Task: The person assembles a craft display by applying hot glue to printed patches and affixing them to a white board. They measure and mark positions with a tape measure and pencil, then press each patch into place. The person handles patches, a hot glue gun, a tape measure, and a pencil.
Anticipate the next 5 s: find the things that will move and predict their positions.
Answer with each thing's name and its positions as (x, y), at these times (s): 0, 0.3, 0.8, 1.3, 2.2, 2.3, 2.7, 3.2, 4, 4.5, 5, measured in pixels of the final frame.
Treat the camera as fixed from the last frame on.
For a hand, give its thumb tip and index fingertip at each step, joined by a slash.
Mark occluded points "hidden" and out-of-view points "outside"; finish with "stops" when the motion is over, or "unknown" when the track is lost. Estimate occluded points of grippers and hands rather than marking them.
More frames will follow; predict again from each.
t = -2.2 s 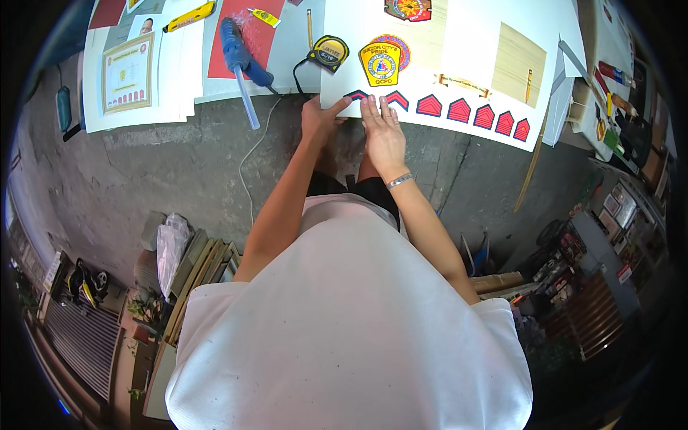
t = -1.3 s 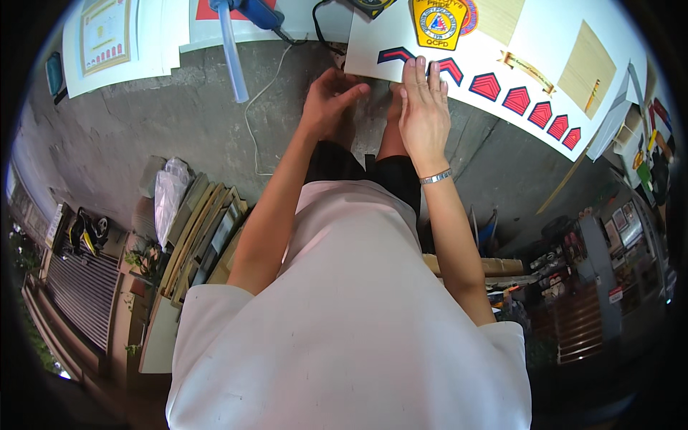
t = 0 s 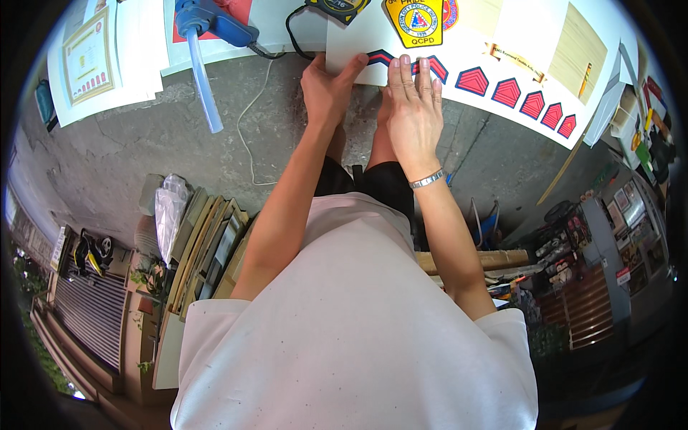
yellow QCPD shield patch: (416, 18) (416, 18) (416, 18) (416, 18) (416, 18) (416, 18) (416, 16) (413, 6) (167, 236) (138, 170) (50, 170)
small yellow glue tube: outside outside outside outside outside outside outside outside outside outside (61, 57)
left hand: (364, 56)/(348, 56) (337, 58)/(340, 69) (342, 56)/(345, 62) (357, 51)/(350, 55) (367, 56)/(350, 53) (367, 55)/(351, 53) (285, 93)/(284, 105) (318, 109)/(318, 121) (161, 244)/(152, 228) (134, 177)/(133, 163) (59, 170)/(60, 136)
right hand: (395, 91)/(395, 61) (386, 89)/(392, 60) (366, 91)/(364, 61) (389, 90)/(390, 59) (389, 98)/(387, 68) (389, 97)/(386, 69) (421, 36)/(447, 24) (416, 16)/(442, 4) outside outside (66, 60)/(75, 45)

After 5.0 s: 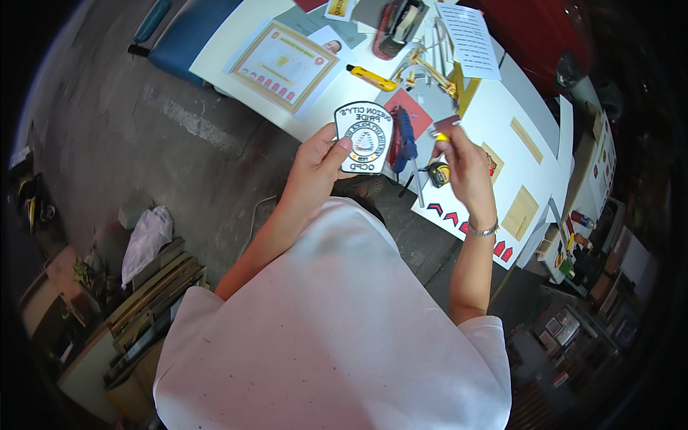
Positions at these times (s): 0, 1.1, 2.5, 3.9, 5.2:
yellow QCPD shield patch: (363, 138) (432, 165) (382, 143) (344, 84) (375, 124)
blue hot glue gun: (405, 138) (405, 138) (405, 138) (408, 157) (440, 161)
small yellow glue tube: (440, 137) (455, 174) (480, 145) (430, 123) (430, 123)
left hand: (349, 140)/(359, 127) (422, 166)/(436, 158) (371, 146)/(379, 135) (324, 91)/(327, 81) (359, 126)/(368, 107)
right hand: (441, 142)/(439, 138) (464, 183)/(461, 168) (482, 163)/(476, 141) (396, 174)/(401, 177) (420, 187)/(422, 166)

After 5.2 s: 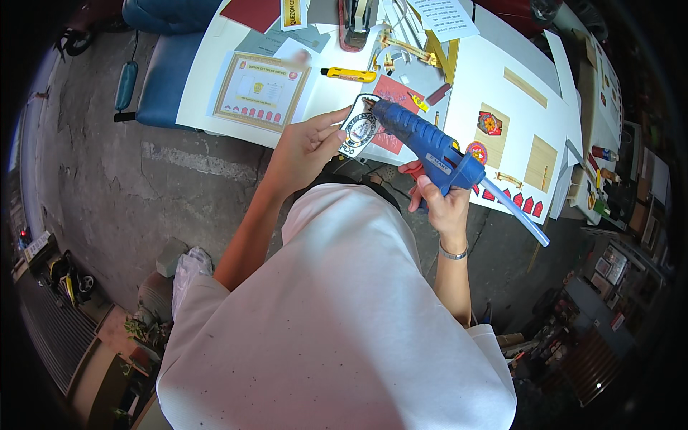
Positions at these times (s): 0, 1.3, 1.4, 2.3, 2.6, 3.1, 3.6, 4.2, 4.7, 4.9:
yellow QCPD shield patch: (360, 126) (360, 121) (360, 121) (354, 112) (363, 108) (373, 113) (370, 111) (373, 105) (372, 98) (370, 95)
blue hot glue gun: (430, 147) (440, 148) (440, 148) (443, 156) (446, 155) (435, 145) (429, 151) (422, 162) (415, 170) (418, 172)
left hand: (343, 135)/(347, 111) (340, 126)/(343, 106) (340, 125)/(342, 105) (331, 120)/(332, 102) (342, 118)/(339, 116) (354, 125)/(352, 122) (351, 123)/(350, 120) (349, 117)/(350, 116) (346, 107)/(348, 107) (343, 106)/(346, 105)
right hand: (420, 177)/(417, 155) (430, 174)/(426, 160) (430, 174)/(427, 160) (434, 182)/(430, 168) (433, 183)/(434, 157) (421, 176)/(422, 155) (417, 182)/(418, 167) (412, 194)/(412, 183) (409, 201)/(410, 197) (412, 201)/(412, 197)

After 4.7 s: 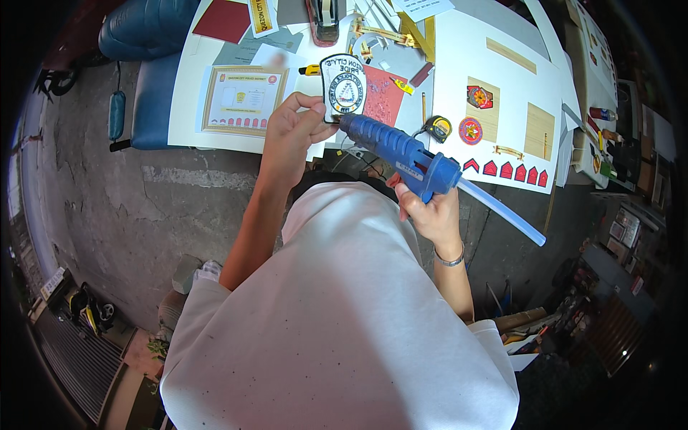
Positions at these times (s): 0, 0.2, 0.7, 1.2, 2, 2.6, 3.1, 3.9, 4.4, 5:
blue hot glue gun: (402, 155) (405, 156) (413, 156) (422, 149) (439, 133) (443, 126) (428, 124) (427, 134) (431, 137) (417, 150)
left hand: (320, 102)/(322, 101) (317, 101)/(320, 100) (310, 102)/(314, 100) (305, 102)/(310, 98) (308, 106)/(310, 104) (311, 108)/(315, 107) (319, 112)/(321, 111) (321, 110)/(322, 109) (318, 111)/(320, 108) (316, 103)/(320, 103)
right hand: (398, 186)/(398, 183) (400, 187)/(401, 183) (407, 187)/(407, 181) (416, 182)/(415, 169) (428, 165)/(428, 153) (431, 159)/(431, 133) (418, 159)/(420, 143) (417, 167)/(418, 150) (424, 167)/(424, 158) (411, 181)/(414, 176)

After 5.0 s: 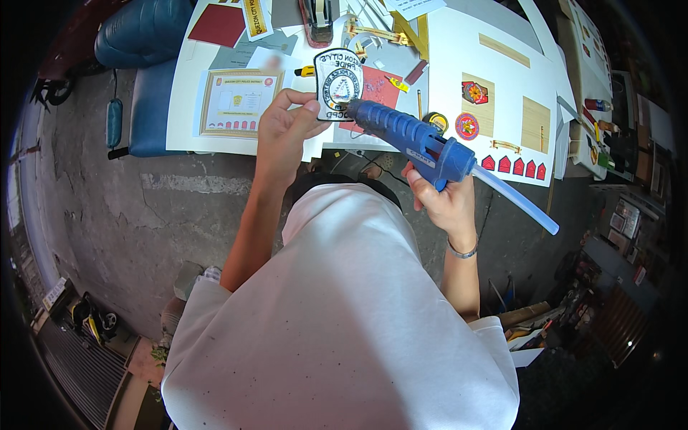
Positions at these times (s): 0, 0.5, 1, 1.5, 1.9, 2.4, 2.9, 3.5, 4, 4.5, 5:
yellow QCPD shield patch: (339, 85) (343, 91) (344, 95) (302, 89) (275, 84) (293, 93) (389, 111) (525, 197) (541, 209) (525, 147) (500, 120)
blue hot glue gun: (414, 142) (416, 139) (427, 136) (434, 137) (396, 120) (387, 117) stops
left hand: (313, 101)/(316, 101) (316, 107)/(319, 108) (318, 109)/(319, 109) (282, 104)/(287, 99) (255, 105)/(260, 100) (273, 110)/(276, 107) (370, 140)/(372, 134) (509, 204)/(514, 192) (533, 188)/(532, 183) (516, 133)/(510, 133) (495, 106)/(489, 108)
right hand: (409, 174)/(412, 170) (410, 170)/(412, 162) (418, 170)/(420, 160) (418, 166)/(420, 148) (386, 135)/(394, 131) (378, 135)/(398, 129) (420, 153)/(427, 154) (539, 206)/(539, 208) (554, 217)/(554, 217) (538, 144)/(536, 146) (509, 114)/(508, 117)

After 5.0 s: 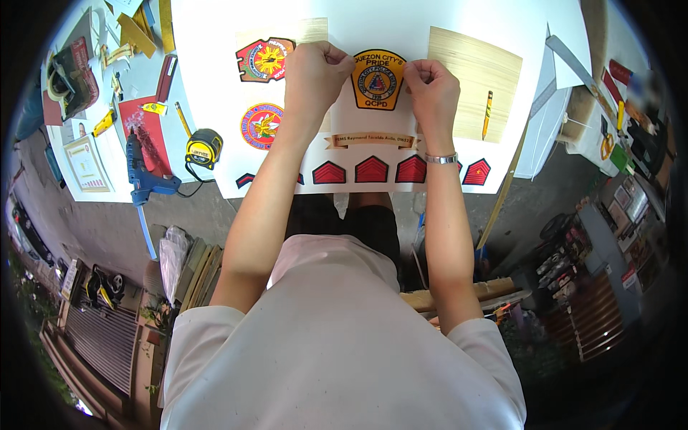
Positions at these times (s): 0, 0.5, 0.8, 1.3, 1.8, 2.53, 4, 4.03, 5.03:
left hand: (352, 59)/(342, 64) (349, 58)/(342, 62) (349, 58)/(343, 62) (343, 60)/(329, 64) (360, 107)/(369, 78) (362, 105)/(367, 73) (363, 104)/(363, 65) stops
right hand: (405, 65)/(408, 70) (405, 63)/(408, 68) (404, 63)/(408, 67) (411, 70)/(417, 70) (386, 101)/(393, 69) (383, 100)/(391, 72) (379, 89)/(373, 63) (381, 89)/(375, 63) (386, 94)/(390, 63)

